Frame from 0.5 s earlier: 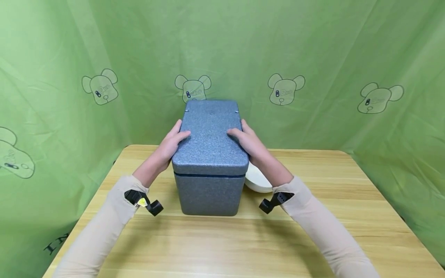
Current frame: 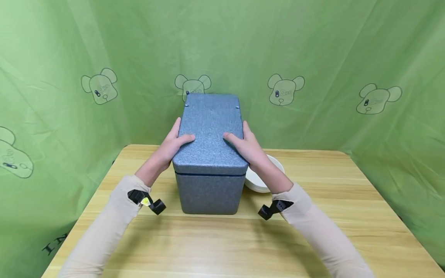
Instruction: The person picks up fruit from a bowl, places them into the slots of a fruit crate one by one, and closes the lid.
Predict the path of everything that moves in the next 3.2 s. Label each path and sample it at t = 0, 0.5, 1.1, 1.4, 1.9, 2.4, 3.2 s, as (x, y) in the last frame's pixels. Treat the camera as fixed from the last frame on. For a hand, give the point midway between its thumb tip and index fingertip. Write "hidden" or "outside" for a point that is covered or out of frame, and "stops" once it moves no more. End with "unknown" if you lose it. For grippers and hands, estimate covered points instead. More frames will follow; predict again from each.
left hand: (196, 125) (196, 126) (197, 128) (198, 129) (199, 130) (207, 134) (212, 122)
right hand: (247, 126) (246, 128) (243, 129) (243, 130) (242, 131) (237, 133) (233, 122)

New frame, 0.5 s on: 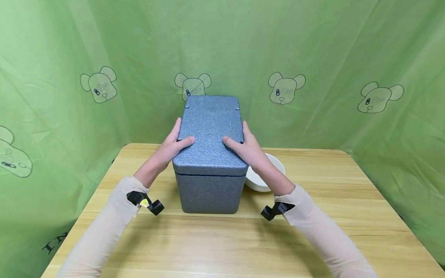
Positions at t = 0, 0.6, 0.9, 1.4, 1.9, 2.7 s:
left hand: (197, 126) (197, 127) (198, 129) (199, 129) (207, 133) (212, 121)
right hand: (247, 127) (244, 128) (243, 130) (242, 130) (237, 132) (233, 121)

